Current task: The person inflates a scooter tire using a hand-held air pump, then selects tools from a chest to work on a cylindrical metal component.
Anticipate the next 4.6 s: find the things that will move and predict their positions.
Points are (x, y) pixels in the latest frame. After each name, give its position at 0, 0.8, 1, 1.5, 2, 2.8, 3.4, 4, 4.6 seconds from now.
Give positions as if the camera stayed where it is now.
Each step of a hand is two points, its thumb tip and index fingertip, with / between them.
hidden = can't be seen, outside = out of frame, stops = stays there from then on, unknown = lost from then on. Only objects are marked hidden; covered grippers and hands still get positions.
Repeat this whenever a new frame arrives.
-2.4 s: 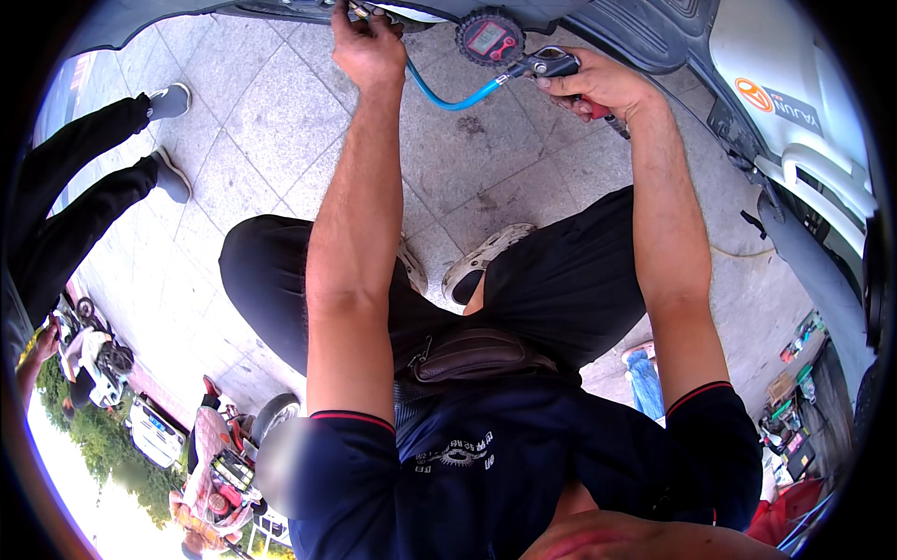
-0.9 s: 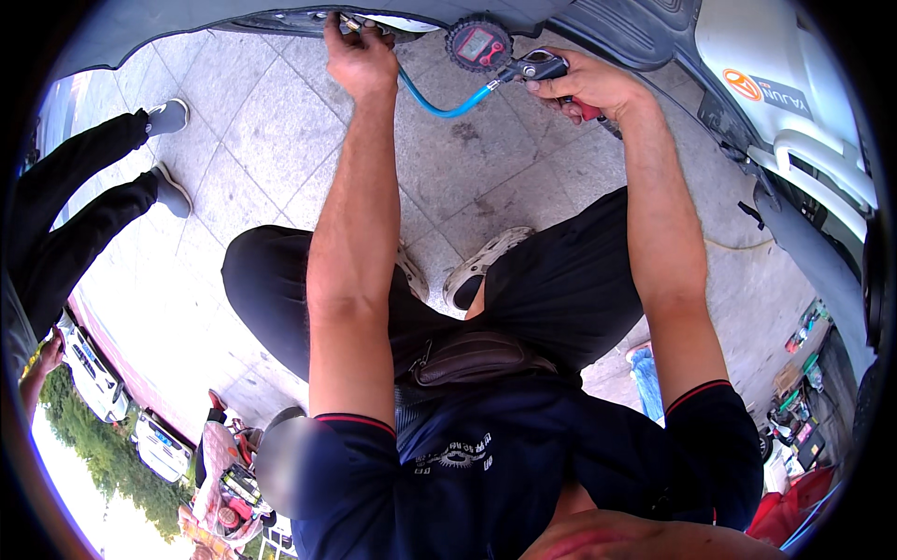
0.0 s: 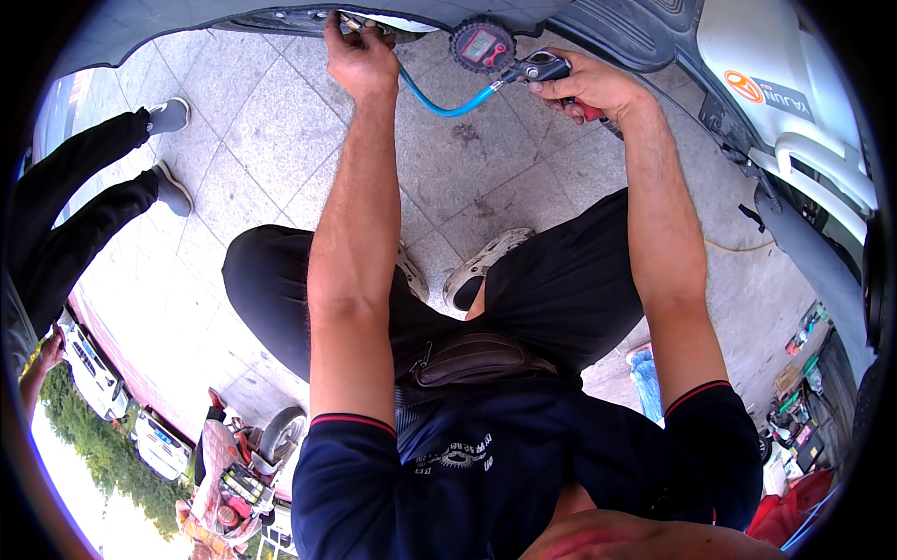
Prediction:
tire inflator gun with gauge and blue hose: (513, 70) (512, 71) (513, 70) (519, 69) (514, 73) (512, 71) (512, 70) (513, 71) (608, 144)
long yellowish air supply hose with metal coupler: (739, 249) (738, 249) (737, 250) (737, 252) (736, 250) (735, 252) (736, 251) (737, 253) (782, 461)
left hand: (372, 26)/(335, 18) (373, 25)/(339, 18) (374, 23)/(340, 14) (372, 22)/(340, 12) (370, 24)/(339, 14) (372, 23)/(341, 13) (371, 26)/(342, 14) (374, 24)/(340, 13) (437, 150)/(436, 155)
right hand: (529, 89)/(532, 82) (529, 89)/(533, 82) (530, 89)/(535, 82) (531, 87)/(532, 79) (529, 89)/(520, 73) (528, 89)/(529, 79) (527, 88)/(532, 80) (527, 87)/(533, 80) (642, 177)/(631, 153)

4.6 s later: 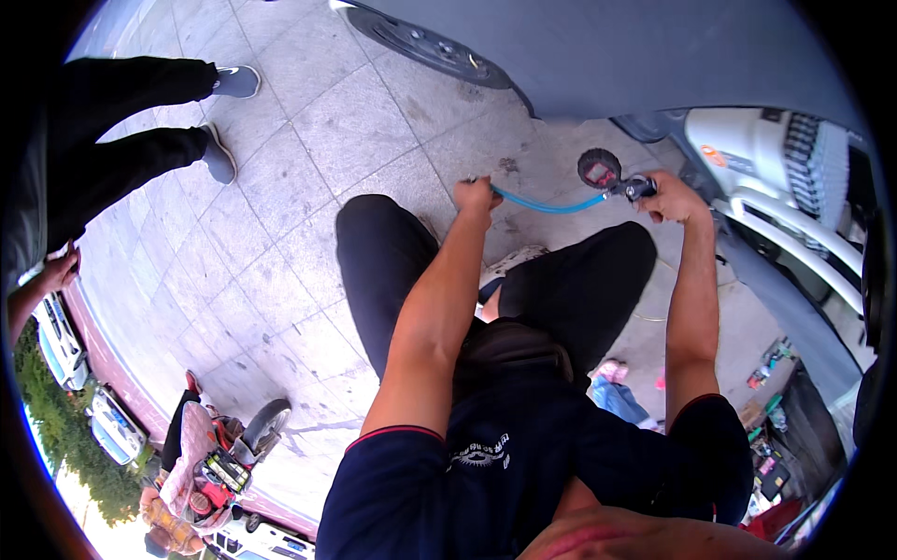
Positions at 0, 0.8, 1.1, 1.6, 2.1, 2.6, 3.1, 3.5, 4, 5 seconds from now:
tire inflator gun with gauge and blue hose: (617, 188) (792, 487) (799, 472) (803, 449) (830, 446) hidden (833, 376) (863, 292) hidden hidden
long yellowish air supply hose with metal coupler: (748, 398) (750, 551) (758, 535) (766, 517) (795, 509) hidden hidden hidden hidden hidden
left hand: (491, 174)/(486, 178) (569, 541)/(522, 485) unknown
right hand: (638, 209)/(632, 194) (784, 504)/(785, 495) (788, 490)/(788, 489) (793, 466)/(794, 461) (821, 460)/(822, 457) unknown

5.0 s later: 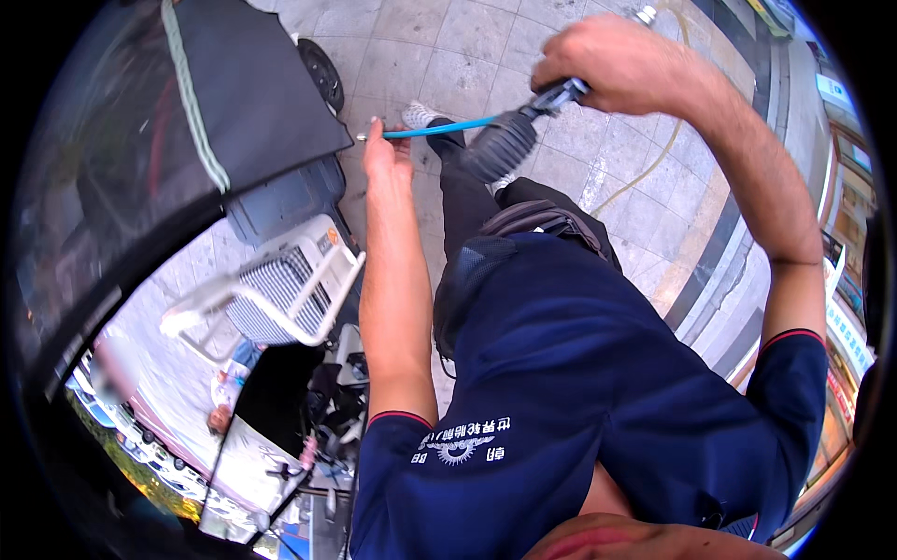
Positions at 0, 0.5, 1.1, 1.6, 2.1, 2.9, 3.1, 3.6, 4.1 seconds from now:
tire inflator gun with gauge and blue hose: (533, 109) (415, 43) (362, 37) (357, 41) (346, 32) stops
long yellowish air supply hose with metal coupler: (670, 143) outside hidden hidden hidden (398, 13) stops
left hand: (371, 123)/(378, 126) (354, 75)/(361, 81) (342, 88)/(340, 98) (341, 85)/(333, 103) stops
right hand: (572, 94)/(550, 83) (412, 9)/(402, 15) (369, 24)/(366, 24) (363, 28)/(359, 27) (354, 27)/(356, 25) stops

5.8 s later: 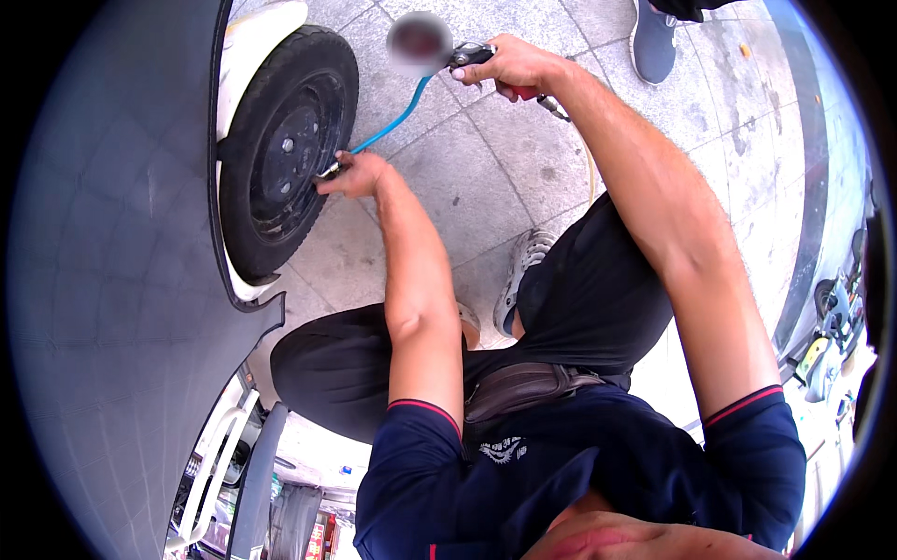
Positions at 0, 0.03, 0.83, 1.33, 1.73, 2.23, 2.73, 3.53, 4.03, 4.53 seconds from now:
tire inflator gun with gauge and blue hose: (448, 59) (448, 61) (428, 49) (419, 46) (422, 60) (420, 44) (434, 47) (421, 44) (439, 41) (424, 51)
long yellowish air supply hose with metal coupler: (590, 168) (590, 171) (578, 174) (571, 176) (572, 169) (572, 159) (582, 164) (560, 164) (565, 170) (562, 171)
left hand: (339, 157)/(316, 177) (339, 158)/(316, 179) (325, 187)/(334, 152) (317, 181)/(332, 143) (318, 182)/(333, 155) (319, 181)/(341, 156) (320, 181)/(346, 157) (321, 182)/(342, 149) (321, 181)/(337, 153) (321, 182)/(340, 156)
right hand: (455, 78)/(479, 87) (454, 80)/(477, 88) (428, 71)/(448, 66) (418, 70)/(449, 75) (417, 77)/(446, 79) (424, 65)/(445, 72) (437, 64)/(458, 71) (421, 67)/(442, 71) (437, 59)/(450, 71) (427, 71)/(439, 81)

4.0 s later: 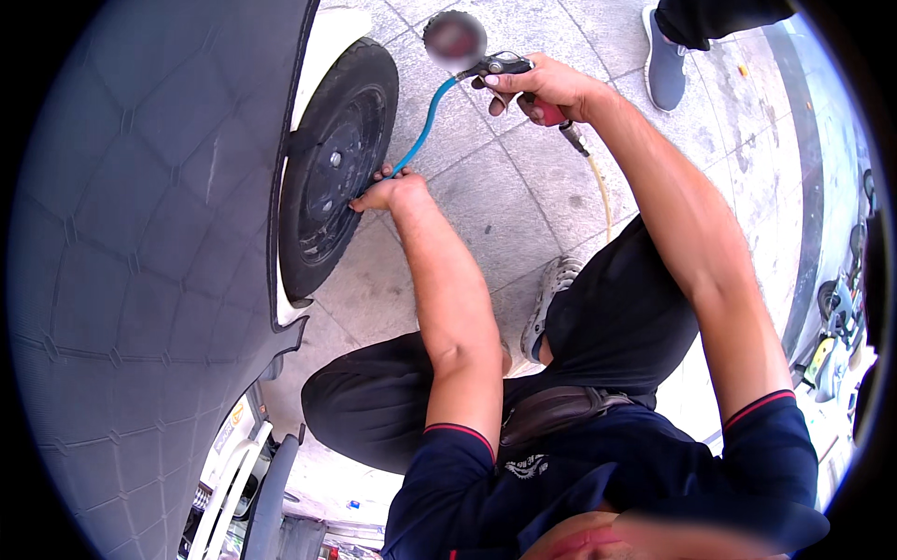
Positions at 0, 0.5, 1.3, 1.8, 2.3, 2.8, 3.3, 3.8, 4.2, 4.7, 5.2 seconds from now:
tire inflator gun with gauge and blue hose: (478, 67) (463, 77) (446, 73) (447, 76) (445, 78) (447, 76) (447, 74) (443, 78) (444, 77) (457, 48) (571, 249)
long yellowish air supply hose with metal coupler: (604, 193) (602, 194) (614, 205) (615, 217) (615, 220) (615, 217) (611, 195) (610, 195) (611, 196) (618, 226) hidden
left hand: (349, 205)/(366, 178) (348, 207)/(369, 181) (343, 204)/(363, 177) (345, 208)/(366, 178) (345, 207)/(365, 178) (345, 206)/(366, 177) (345, 206)/(366, 177) (344, 206)/(367, 178) (344, 206)/(367, 179) (387, 147)/(406, 140) (458, 338)/(468, 336)
right hand: (486, 83)/(494, 97) (478, 95)/(486, 106) (462, 98)/(491, 108) (461, 101)/(487, 112) (459, 103)/(486, 111) (462, 101)/(491, 111) (465, 100)/(483, 108) (466, 106)/(481, 112) (464, 102)/(477, 109) (477, 71)/(505, 79) (593, 282)/(595, 262)

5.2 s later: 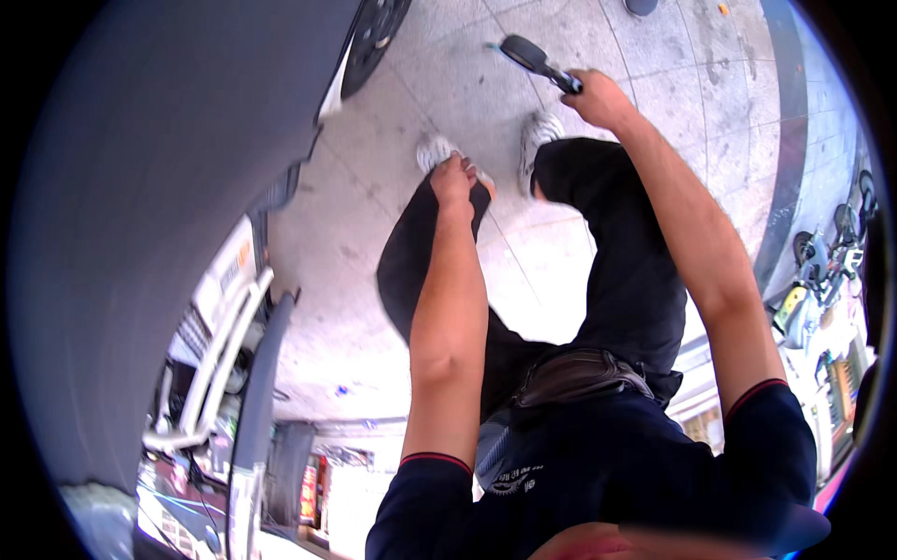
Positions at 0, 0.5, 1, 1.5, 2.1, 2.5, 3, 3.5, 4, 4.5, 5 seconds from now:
tire inflator gun with gauge and blue hose: (548, 71) (689, 264) hidden hidden (375, 466) (303, 494) (286, 484) (246, 464) (233, 473) (229, 468) (224, 452)
long yellowish air supply hose with metal coupler: hidden hidden hidden hidden (406, 490) (317, 501) (296, 487) (292, 467) hidden hidden hidden
left hand: (455, 150)/(462, 154) (480, 382)/(479, 377) (583, 435)/(592, 433) (473, 452)/(483, 449) (380, 473)/(387, 471) (314, 500)/(314, 497) (296, 490)/(297, 489) (292, 467)/(293, 467) (278, 447)/(279, 445) (264, 453)/(265, 451) (275, 447)/(276, 446)
right hand: (565, 94)/(567, 85) (699, 286)/(702, 281) (557, 364)/(567, 354) (351, 401)/(350, 393) (308, 486)/(306, 484) (299, 492)/(299, 493) (281, 483)/(283, 481) (245, 466)/(244, 461) (234, 471)/(231, 472) (229, 465)/(229, 469) (223, 450)/(221, 451)

